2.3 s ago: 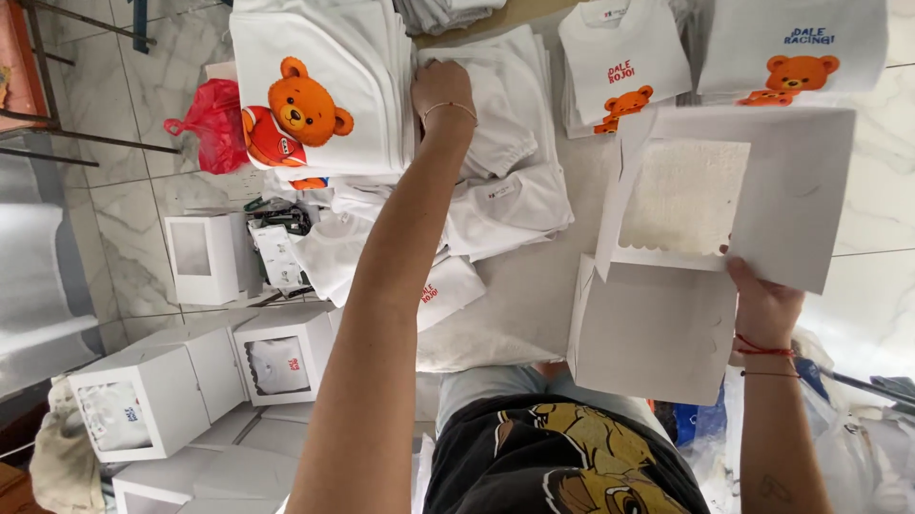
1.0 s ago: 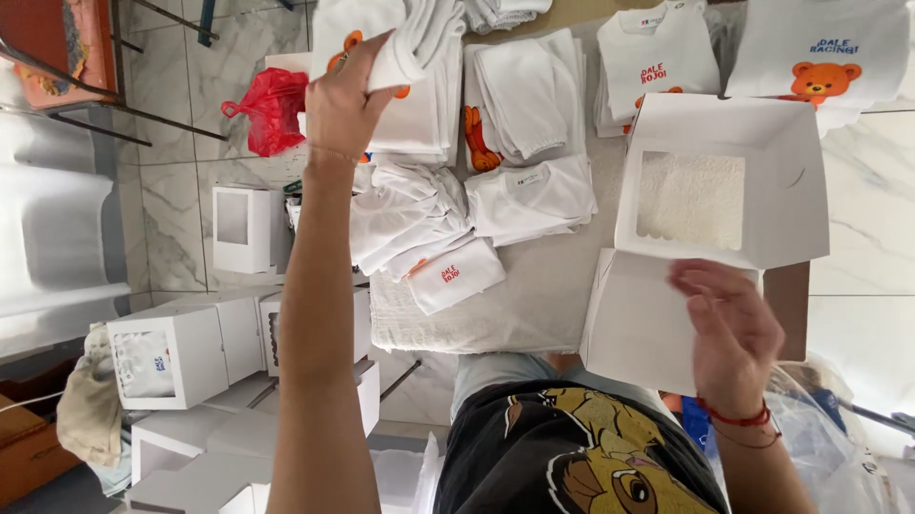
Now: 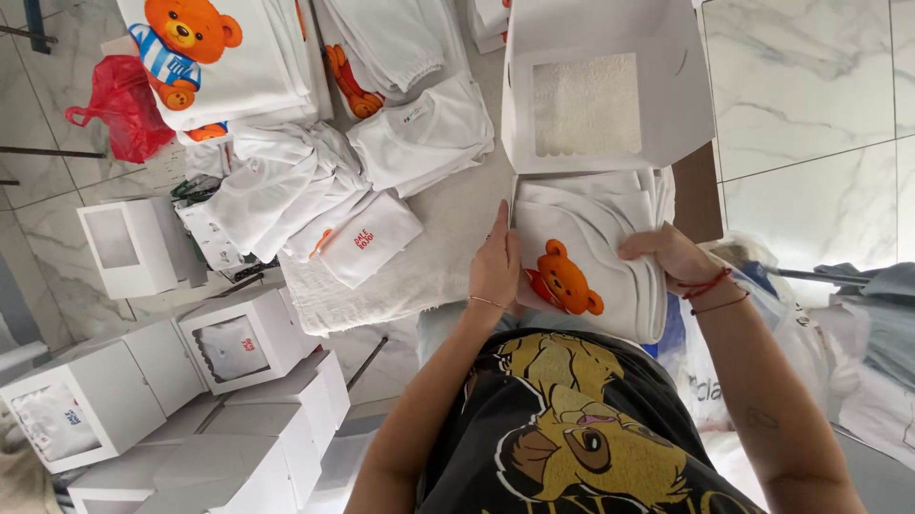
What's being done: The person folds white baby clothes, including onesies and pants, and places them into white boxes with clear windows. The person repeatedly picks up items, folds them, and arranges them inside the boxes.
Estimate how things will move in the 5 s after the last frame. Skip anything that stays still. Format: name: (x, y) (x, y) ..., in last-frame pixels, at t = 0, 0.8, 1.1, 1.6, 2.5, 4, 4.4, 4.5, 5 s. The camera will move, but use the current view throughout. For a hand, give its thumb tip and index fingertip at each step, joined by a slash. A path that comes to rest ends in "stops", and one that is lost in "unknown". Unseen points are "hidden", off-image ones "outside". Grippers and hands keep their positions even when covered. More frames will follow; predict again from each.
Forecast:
white gift box with window lid: (598, 178) (598, 178) (598, 178) (598, 178) (574, 174) stops
white blanket with red-shirted bear: (586, 257) (567, 237) (570, 236) (573, 235) (560, 247) stops
folded DALE ROJO onesie: outside outside outside outside outside outside outside (441, 63) (425, 246)
left hand: (512, 236)/(502, 202) (509, 228)/(504, 200) (537, 237)/(550, 221) (530, 231)/(543, 194) (495, 266)/(485, 212) (438, 269)/(438, 245) (417, 255)/(422, 239) (371, 239)/(394, 216) (400, 221)/(392, 208)
right hand: (619, 262)/(617, 225) (614, 230)/(634, 179) (595, 239)/(590, 203) (565, 265)/(599, 205) outside outside (474, 61)/outside (448, 142)/(438, 67) (420, 287)/(393, 263)

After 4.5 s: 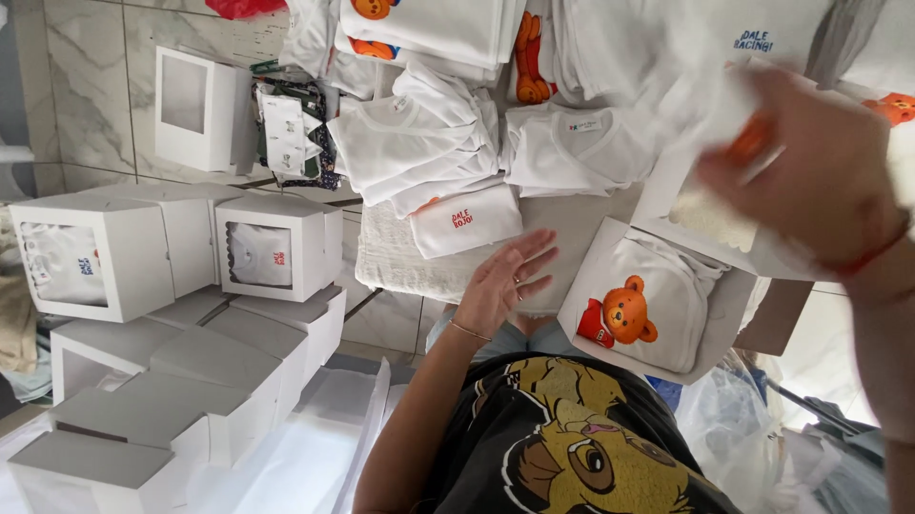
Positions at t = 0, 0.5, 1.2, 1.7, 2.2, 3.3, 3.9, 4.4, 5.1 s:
folded DALE ROJO onesie: (701, 121) (544, 263) (537, 259) stops
stack of folded white baby shirts: (575, 148) (575, 148) (573, 117) (560, 121) (569, 117) (570, 115) (567, 106) (573, 99) (576, 140)
left hand: (519, 246)/(540, 229) (534, 230)/(523, 210) (550, 96)/(557, 92) (523, 129)/(542, 127) (518, 109)/(533, 87) (538, 132)/(563, 120) (543, 181)/(561, 167) (564, 158)/(585, 153) (435, 169)/(420, 125)
right hand: (666, 202)/(690, 121) (524, 302)/(512, 270) (621, 131)/(603, 110) (588, 155)/(585, 127) (605, 139)/(590, 103) (573, 178)/(581, 73) (596, 148)/(593, 85) (600, 147)/(602, 85) (509, 171)/(512, 148)

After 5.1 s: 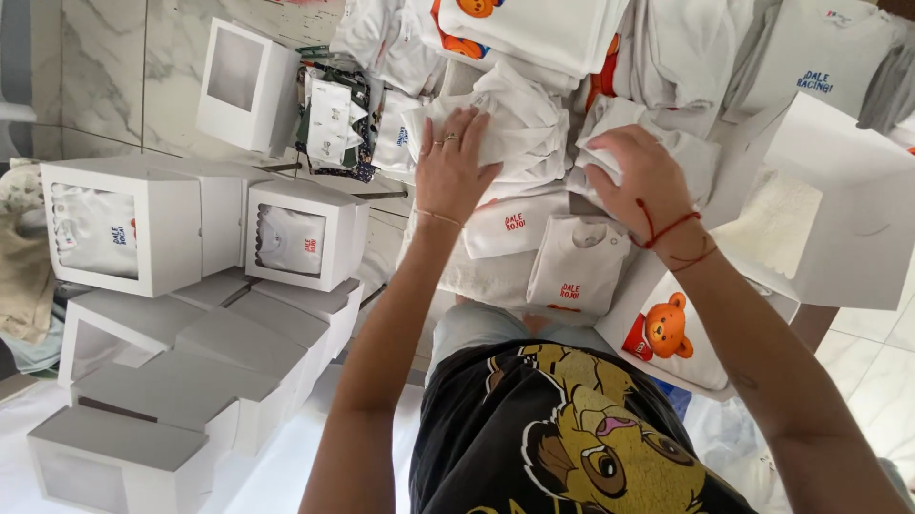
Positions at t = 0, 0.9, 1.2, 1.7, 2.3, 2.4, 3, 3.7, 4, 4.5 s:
folded plain white baby shirt: hidden (721, 293) (704, 319) (691, 317) (708, 297) stops
stack of folded white baby pants: (683, 50) (683, 50) (683, 50) (683, 50) (726, 29) (736, 10) outside outside outside outside
left hand: (501, 166)/(496, 122) (708, 304)/(732, 265) (606, 271)/(614, 258) (632, 266)/(646, 255) (696, 83)/(712, 72) (691, 64)/(716, 55) (729, 50)/(705, 47) (697, 28)/(700, 29) outside outside
right hand: (585, 174)/(590, 152) (750, 289)/(734, 257) (727, 302)/(707, 291) (712, 291)/(747, 288) (718, 214)/(712, 189) (723, 137)/(750, 102) (721, 63)/(730, 56) (721, 56)/(713, 63) (705, 62)/(707, 60) (760, 34)/(764, 25)

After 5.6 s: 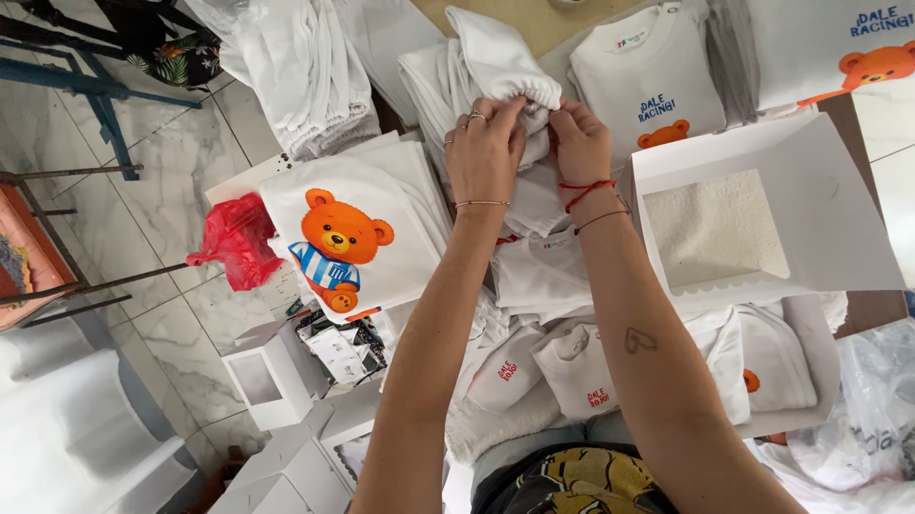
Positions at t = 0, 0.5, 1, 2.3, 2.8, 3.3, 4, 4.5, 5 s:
stack of folded white baby pants: (493, 143) (493, 143) (493, 143) (493, 143) (494, 176) (387, 201) (319, 250) (349, 258) (369, 219)
small bundle of white baby pants: (497, 79) (498, 73) (522, 90) (521, 100) (539, 96) (622, 45) (475, 180) (537, 216) (557, 148)
white baby pants with elastic waist: hidden hidden hidden hidden hidden hidden hidden (340, 267) (351, 244)
left hand: (521, 128)/(520, 102) (519, 120)/(517, 95) (520, 150)/(522, 134) (490, 196)/(493, 136) (473, 168)/(492, 137) (434, 246)/(420, 222) (378, 305)/(344, 304) (406, 321)/(402, 313) (404, 252)/(334, 218)
right hand: (555, 115)/(547, 104) (555, 98)/(547, 91) (571, 114)/(554, 109) (512, 141)/(533, 107) (526, 129)/(549, 100) (603, 98)/(619, 108) (490, 205)/(453, 133) (564, 225)/(552, 214) (503, 236)/(520, 161)

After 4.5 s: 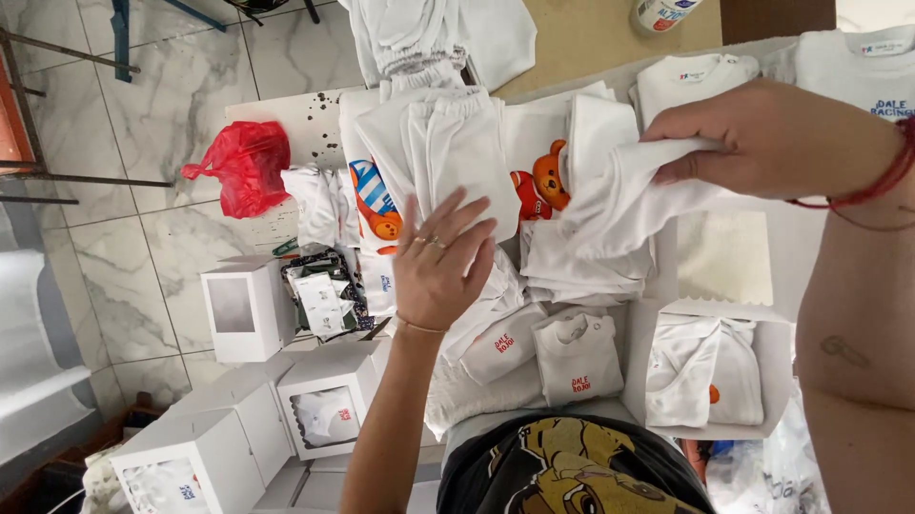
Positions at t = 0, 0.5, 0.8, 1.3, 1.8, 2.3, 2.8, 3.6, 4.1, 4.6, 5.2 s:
stack of folded white baby pants: (443, 164) (435, 154) (420, 178) stops
small bundle of white baby pants: (622, 171) (608, 146) (603, 174) stops
white baby pants with elastic waist: (457, 157) (443, 156) (455, 158) (460, 217) (487, 243) (490, 256) (483, 254) (677, 366) (745, 510) (803, 438) (756, 379)
left hand: (490, 230)/(491, 220) (477, 183)/(436, 126) (495, 244)/(486, 209) (473, 230)/(428, 196) (505, 287)/(530, 277) (496, 298)/(523, 305) (511, 306)/(539, 312) (587, 443)/(586, 460) (693, 401)/(699, 371) (808, 440)/(769, 389) (506, 348)/(493, 335)
right hand: (663, 172)/(649, 164) (545, 208)/(580, 144) (530, 182)/(528, 165) (501, 198)/(505, 170) (547, 248)/(544, 237) (562, 261)/(551, 259) (561, 261)/(548, 259) (724, 429)/(779, 412) outside (792, 402)/(823, 378) (696, 395)/(717, 347)

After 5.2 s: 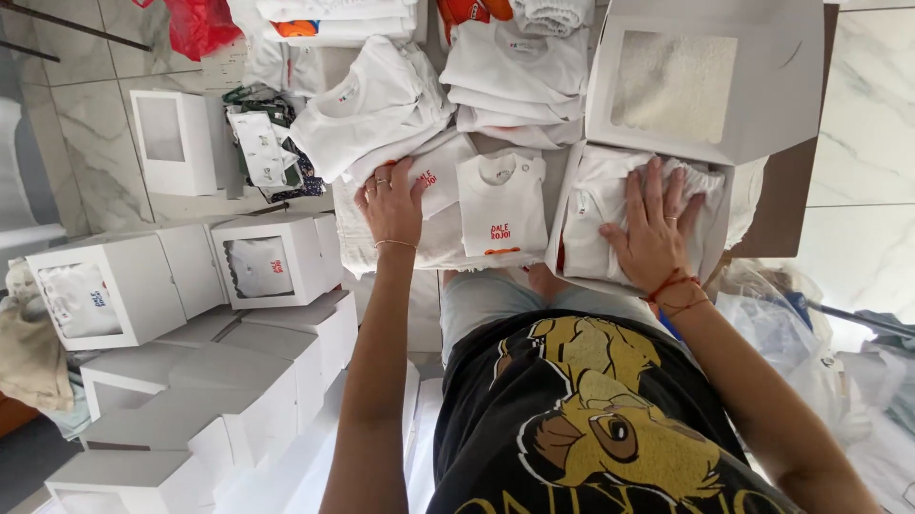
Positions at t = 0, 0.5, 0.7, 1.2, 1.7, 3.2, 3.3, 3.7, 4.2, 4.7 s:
white gift box with window lid: (661, 157) (661, 157) (661, 157) (661, 157) (661, 157) (644, 231) (633, 232) (633, 224) (660, 235) (681, 230)
folded DALE ROJO onesie: (500, 204) (500, 204) (500, 204) (497, 213) (648, 222) (655, 224) (655, 224) (647, 222) (668, 210) (683, 191)
white baby pants with elastic waist: (669, 214) (692, 211) (692, 211) (692, 211) hidden hidden hidden hidden hidden hidden
small folded DALE ROJO cloth: (429, 178) (595, 215) (656, 218) (605, 207) hidden hidden hidden hidden hidden hidden
left hand: (422, 188)/(408, 169) (571, 231)/(548, 223) (617, 250)/(597, 204) (498, 225)/(460, 221) (625, 249)/(585, 196) (573, 241)/(604, 219) (563, 243)/(597, 227) (580, 242)/(551, 210) (537, 283)/(546, 287) (694, 273)/(724, 259)
right hand: (601, 228)/(633, 177) (706, 224)/(635, 230) (671, 204)/(692, 172) (569, 229)/(575, 184) (677, 236)/(713, 183) (705, 287)/(740, 244) (696, 283)/(716, 256) (726, 255)/(721, 231) (823, 254)/(765, 238) (837, 203)/(743, 204)

